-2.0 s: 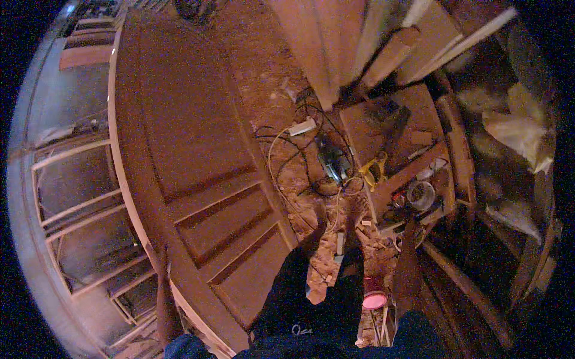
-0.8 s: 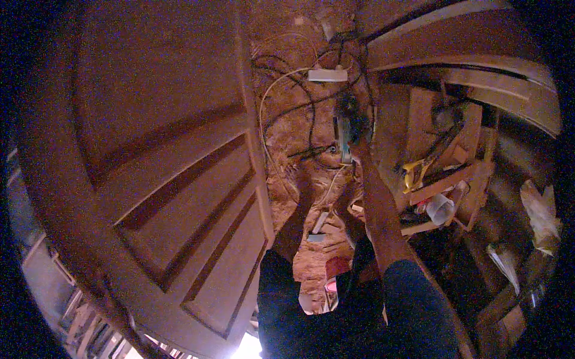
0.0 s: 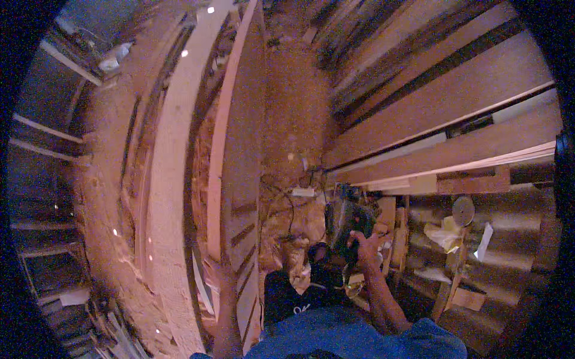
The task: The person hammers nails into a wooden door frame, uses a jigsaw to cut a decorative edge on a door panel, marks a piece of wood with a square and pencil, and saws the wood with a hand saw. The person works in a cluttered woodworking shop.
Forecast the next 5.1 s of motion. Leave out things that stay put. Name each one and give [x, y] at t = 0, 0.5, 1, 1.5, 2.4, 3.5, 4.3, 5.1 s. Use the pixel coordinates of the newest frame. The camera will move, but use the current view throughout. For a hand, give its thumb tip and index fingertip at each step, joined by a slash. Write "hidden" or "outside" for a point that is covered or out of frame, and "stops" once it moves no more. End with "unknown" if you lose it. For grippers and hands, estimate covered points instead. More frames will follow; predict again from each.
electric hand planer: [348, 223] [340, 135] [365, 59] [366, 39] [304, 17] [322, 23] [325, 29] [330, 28]
wooden panel door: [238, 171] [238, 171] [238, 171] [252, 55] [248, 119] [287, 135] [288, 138] [289, 133]
left hand: [226, 262]/[204, 256] [232, 214]/[211, 210] [219, 106]/[196, 106] [249, 30]/[229, 33] [256, 84]/[247, 84] [309, 88]/[301, 86] [310, 92]/[301, 89] [308, 85]/[298, 83]
right hand: [352, 231]/[356, 225] [346, 133]/[351, 133] [370, 55]/[372, 61] [375, 28]/[375, 34] [310, 3]/[305, 11] [317, 8]/[318, 17] [319, 15]/[320, 22] [323, 14]/[322, 20]

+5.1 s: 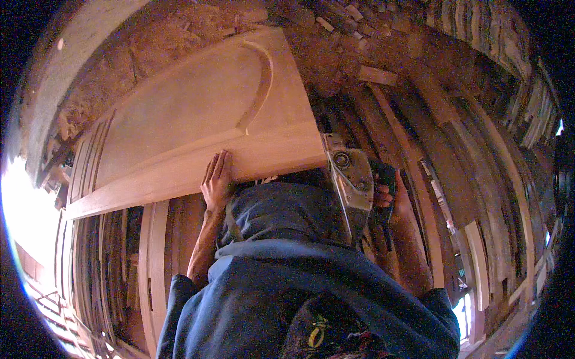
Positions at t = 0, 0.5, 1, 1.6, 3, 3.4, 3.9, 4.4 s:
electric hand planer: [356, 187] [358, 185] [357, 186] [351, 179] [348, 170] [338, 152] [352, 193] [355, 188]
wooden panel door: [198, 126] [194, 129] [201, 130] [204, 127] stops
left hand: [225, 171]/[228, 154] [226, 180]/[224, 169] [226, 176]/[227, 164] [221, 174]/[226, 160] stops
right hand: [399, 170]/[380, 175] [400, 170]/[381, 175] [399, 170]/[379, 176] [396, 164]/[375, 169] [391, 153]/[370, 160] [383, 139]/[361, 143] [400, 182]/[379, 185] [401, 172]/[381, 179]

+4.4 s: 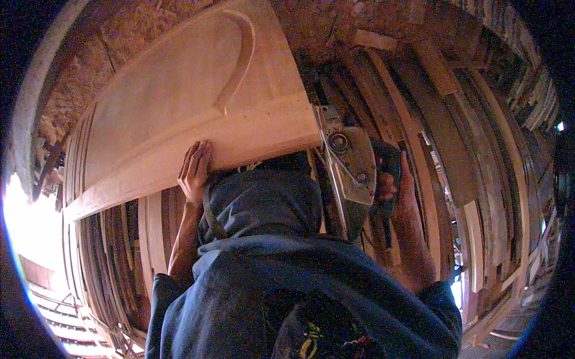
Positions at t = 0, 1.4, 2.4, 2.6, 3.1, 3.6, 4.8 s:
electric hand planer: [353, 169] [349, 155] [331, 98] [355, 131] [361, 163] [361, 162] [340, 177]
wooden panel door: [184, 109] [188, 111] [192, 104] [193, 102] [196, 106] [208, 110] [183, 123]
left hand: [203, 159]/[207, 145] [205, 160]/[209, 146] [196, 158]/[200, 146] [192, 158]/[193, 141] [201, 167]/[196, 137] [283, 142]/[293, 125] [216, 159]/[218, 137]
right hand: [405, 153]/[382, 160] [400, 137]/[377, 142] [377, 84]/[350, 86] [403, 132]/[378, 128] [404, 162]/[382, 156] [406, 160]/[384, 156] [395, 160]/[373, 166]

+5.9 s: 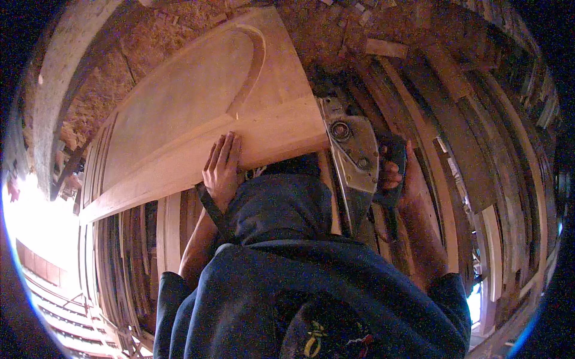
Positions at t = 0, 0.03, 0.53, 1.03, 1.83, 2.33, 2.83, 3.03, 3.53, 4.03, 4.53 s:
electric hand planer: [359, 163] [359, 163] [346, 140] [338, 115] [328, 51] [396, 141] [394, 154] [400, 158] [395, 159] [426, 165] [418, 166]
wooden panel door: [202, 117] [202, 117] [204, 112] [204, 113] [199, 104] [201, 108] [204, 94] [202, 96] [201, 114] [163, 151] [110, 165]
left hand: [234, 159]/[237, 136] [234, 159]/[237, 136] [235, 162]/[236, 136] [238, 165]/[238, 140] [236, 165]/[232, 141] [230, 161]/[227, 138] [288, 157]/[298, 116] [309, 145]/[325, 122] [296, 141]/[305, 117] [271, 107]/[268, 89] [245, 31]/[233, 8]
right hand: [410, 142]/[388, 149] [409, 141]/[388, 148] [397, 121]/[375, 128] [388, 96]/[367, 101] [369, 38]/[348, 40] [438, 144]/[417, 136] [430, 157]/[408, 147] [435, 159]/[411, 148] [434, 161]/[414, 152] [463, 173]/[444, 160] [448, 169]/[432, 161]

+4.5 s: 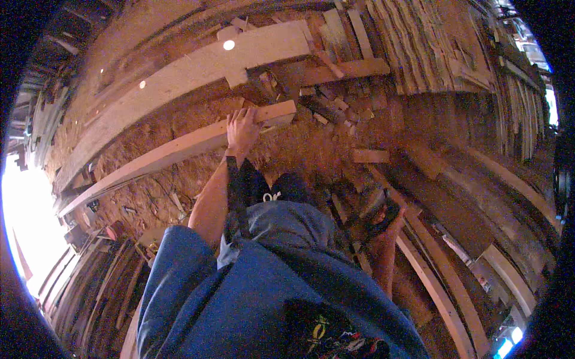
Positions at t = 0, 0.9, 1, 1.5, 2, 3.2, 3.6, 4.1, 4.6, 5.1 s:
electric hand planer: [377, 214] [366, 201] [363, 202] hidden hidden [143, 148] [102, 151] [81, 151] [82, 147] [82, 138]
wooden panel door: [175, 151] [165, 157] [167, 158] [156, 166] [151, 172] [125, 162] stops
left hand: [257, 122]/[253, 109] [254, 113]/[251, 99] [255, 111]/[252, 97] [258, 108]/[249, 94] [253, 121]/[244, 103] [182, 221]/[181, 222] [206, 242]/[208, 244] [195, 236]/[198, 238] [166, 258]/[169, 260] [156, 247]/[161, 250]
right hand: [404, 207]/[387, 205] [385, 182]/[370, 187] [382, 179]/[367, 185] [371, 167]/[359, 176] [359, 160]/[352, 170] [131, 135]/[149, 136] [86, 144]/[99, 137] [67, 147]/[76, 141] [71, 137]/[78, 138] [71, 130]/[77, 127]

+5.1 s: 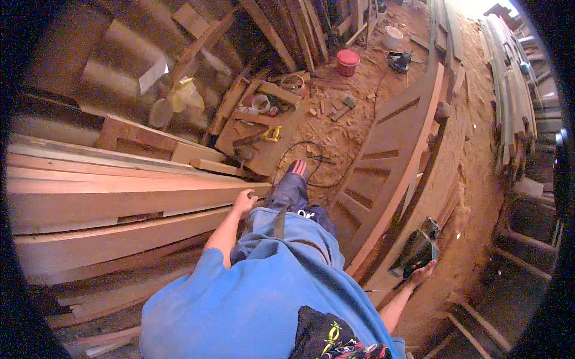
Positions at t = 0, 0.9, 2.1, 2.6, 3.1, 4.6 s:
flat wooden strip: [256, 118] [256, 118] [256, 118] [257, 140] [260, 148] [260, 148]
dark pencil: hidden hidden [287, 120] [287, 120] hidden [340, 138]
left hand: [258, 198]/[253, 191] [264, 188]/[262, 186] [325, 194]/[300, 184] [320, 199]/[297, 194] [323, 197]/[301, 197] [307, 190]/[290, 183]
right hand: [434, 262]/[429, 259] [236, 201]/[200, 210] [307, 155]/[311, 153] [293, 163]/[291, 159] [295, 137]/[297, 129] [349, 152]/[350, 153]

